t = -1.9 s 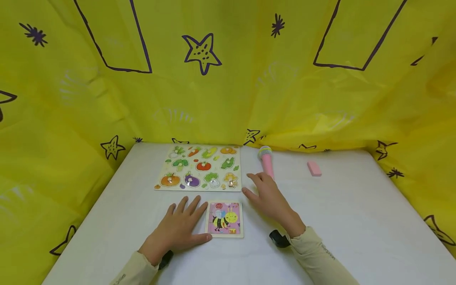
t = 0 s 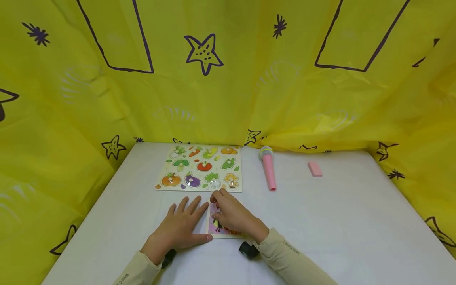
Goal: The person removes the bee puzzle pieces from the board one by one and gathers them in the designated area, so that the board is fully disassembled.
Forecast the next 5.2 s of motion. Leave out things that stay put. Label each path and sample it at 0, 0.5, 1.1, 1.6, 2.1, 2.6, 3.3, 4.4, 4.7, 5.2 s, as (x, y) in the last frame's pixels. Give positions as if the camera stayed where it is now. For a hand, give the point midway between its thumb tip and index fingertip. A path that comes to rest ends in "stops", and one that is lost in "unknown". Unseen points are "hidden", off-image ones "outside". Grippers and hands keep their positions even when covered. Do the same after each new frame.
pink corner puzzle piece with red patch: (214, 206) (217, 204) (237, 201) (266, 193) (289, 190) (298, 191) (298, 191) hidden hidden (299, 192)
right hand: (214, 210) (217, 204) (242, 198) (271, 190) (295, 187) (303, 188) (304, 190) (287, 186) (271, 188) (244, 198)

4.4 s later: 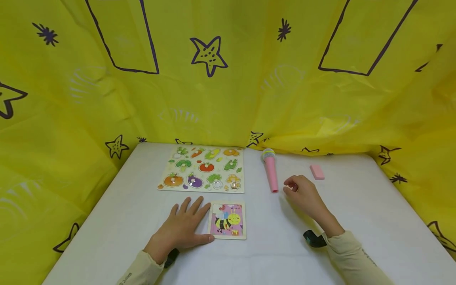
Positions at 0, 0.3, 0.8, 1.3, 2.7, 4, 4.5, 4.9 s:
right hand: (289, 188) (273, 189) (246, 199) (229, 210) (225, 214) (226, 206) stops

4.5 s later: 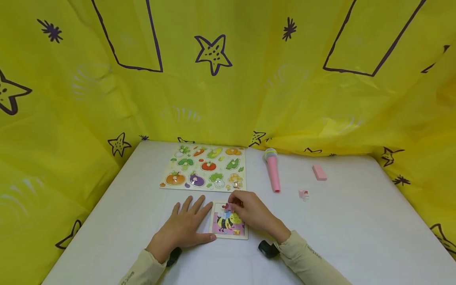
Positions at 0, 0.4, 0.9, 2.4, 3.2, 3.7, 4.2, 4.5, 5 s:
pink edge puzzle piece with red and blue patches: (228, 207) (227, 207) (227, 207) (259, 194) (296, 184) (309, 186) (318, 189) (319, 193) (317, 195)
right hand: (232, 207) (229, 208) (230, 208) (266, 193) (303, 181) (319, 182) (328, 188) (328, 191) (327, 195)

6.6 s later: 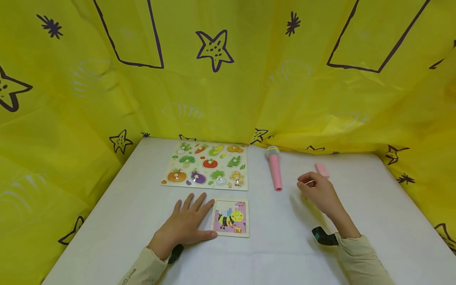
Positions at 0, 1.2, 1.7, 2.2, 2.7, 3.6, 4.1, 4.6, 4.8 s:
pink corner puzzle piece with yellow tab: (240, 206) (240, 206) (240, 207) (240, 208) (241, 207) (241, 206) (245, 204) (258, 199) (266, 195)
right hand: (301, 183) (244, 208) (240, 214) (239, 215) (240, 210) (240, 206) (246, 203) (263, 197) (270, 193)

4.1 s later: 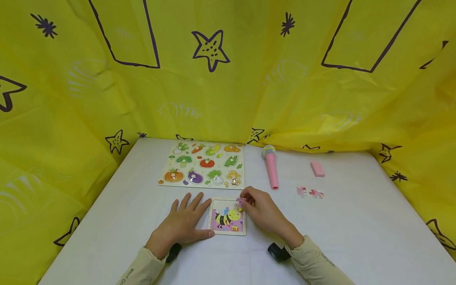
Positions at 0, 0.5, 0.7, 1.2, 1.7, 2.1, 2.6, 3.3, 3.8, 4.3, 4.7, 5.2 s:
pink corner puzzle piece with yellow tab: (242, 203) (255, 198) (263, 193) (277, 183) (295, 176) (307, 172) (322, 173) (337, 184) (334, 191) stops
right hand: (243, 202) (260, 196) (266, 192) (282, 182) (301, 173) (312, 168) (329, 170) (344, 180) (341, 188) (341, 192) (331, 185) (280, 184)

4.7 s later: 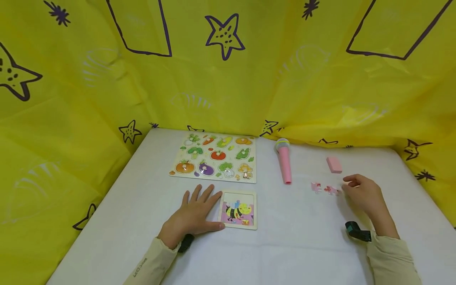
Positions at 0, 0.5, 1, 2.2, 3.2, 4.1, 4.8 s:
right hand: (349, 183) (294, 180) (262, 191) (235, 210) (234, 209) (230, 209) (229, 207)

